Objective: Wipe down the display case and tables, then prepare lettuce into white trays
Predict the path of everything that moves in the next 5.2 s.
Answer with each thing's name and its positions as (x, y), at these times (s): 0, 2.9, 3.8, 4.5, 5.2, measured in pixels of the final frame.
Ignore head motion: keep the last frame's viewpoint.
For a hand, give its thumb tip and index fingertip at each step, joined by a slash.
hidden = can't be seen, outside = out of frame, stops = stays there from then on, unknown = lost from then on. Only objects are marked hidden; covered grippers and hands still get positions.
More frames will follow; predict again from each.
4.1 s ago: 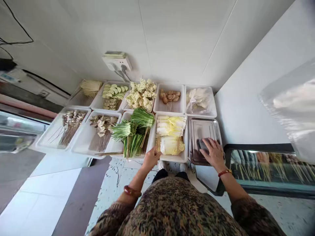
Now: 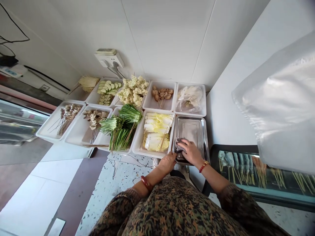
grey-purple cleaning cloth: (181, 148) outside hidden outside outside
left hand: (175, 162)/(177, 157) (127, 230)/(143, 215) outside/(262, 227) (252, 224)/(248, 205) (287, 217)/(276, 198)
right hand: (184, 151)/(177, 144) outside/(134, 231) unknown

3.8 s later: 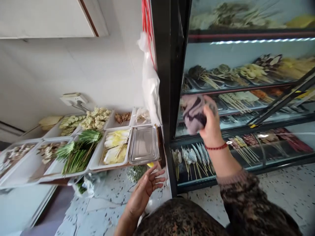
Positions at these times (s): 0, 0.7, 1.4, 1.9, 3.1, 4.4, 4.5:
grey-purple cleaning cloth: (196, 113) (186, 124) (180, 124) (179, 155) (176, 178) (185, 166) (186, 165)
left hand: (148, 175)/(157, 167) (153, 169)/(160, 164) (166, 156)/(171, 152) (165, 167)/(169, 164) (166, 166)/(169, 166) (181, 168)/(180, 170) (180, 168)/(180, 171)
right hand: (205, 108)/(202, 96) (186, 119)/(185, 114) (178, 124)/(178, 115) (177, 148)/(176, 145) (179, 172)/(174, 172) (185, 171)/(179, 166) (187, 174)/(181, 170)

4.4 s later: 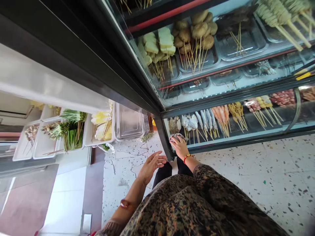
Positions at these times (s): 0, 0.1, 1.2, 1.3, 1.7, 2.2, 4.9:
grey-purple cleaning cloth: (175, 140) (176, 139) (188, 164) (204, 149) (238, 107) (245, 159) (261, 159)
left hand: (159, 154)/(163, 152) (159, 155)/(163, 153) (187, 169)/(186, 161) (199, 169)/(196, 161) (223, 176)/(217, 172) (228, 188)/(222, 182) (259, 156)/(249, 153)
right hand: (174, 145)/(168, 141) (176, 147)/(170, 144) (186, 161)/(182, 155) (203, 146)/(199, 139) (237, 118)/(232, 112) (249, 153)/(241, 149) (266, 122)/(259, 113)

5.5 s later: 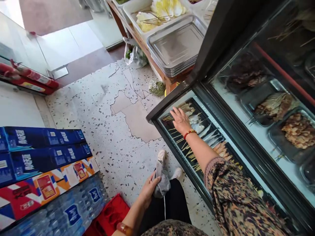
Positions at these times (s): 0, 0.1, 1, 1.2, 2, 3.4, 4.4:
grey-purple cleaning cloth: (161, 182) (158, 178) (161, 178) (161, 181) (162, 175) (157, 168) (185, 154)
left hand: (161, 175)/(161, 170) (157, 172)/(157, 168) (161, 172)/(161, 167) (161, 173)/(160, 168) (162, 169)/(162, 165) (156, 162)/(156, 160) (184, 157)/(184, 147)
right hand: (175, 121)/(171, 113) (172, 118)/(167, 112) (176, 117)/(171, 114) (173, 113)/(170, 113) (187, 139)/(184, 135) (175, 116)/(171, 113) (183, 158)/(181, 150)

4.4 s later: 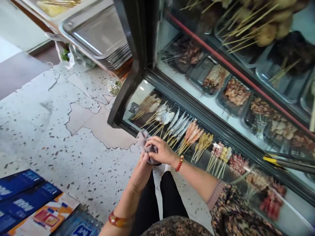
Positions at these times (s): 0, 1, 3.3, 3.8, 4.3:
grey-purple cleaning cloth: (149, 148) (257, 167) outside hidden hidden
left hand: (147, 152)/(149, 142) (205, 185)/(196, 174) outside outside outside
right hand: (148, 153)/(144, 146) (261, 167)/(257, 158) outside unknown

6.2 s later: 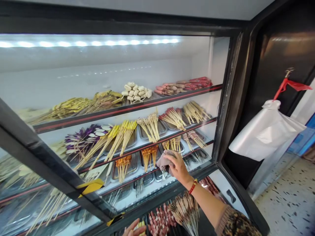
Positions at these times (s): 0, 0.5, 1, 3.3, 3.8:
grey-purple cleaning cloth: (166, 161) (181, 148) (190, 134) (189, 150) (207, 104)
right hand: (172, 158)/(165, 153) (181, 150)/(183, 143) (184, 138)/(192, 126) (196, 148)/(189, 142) (207, 111)/(207, 102)

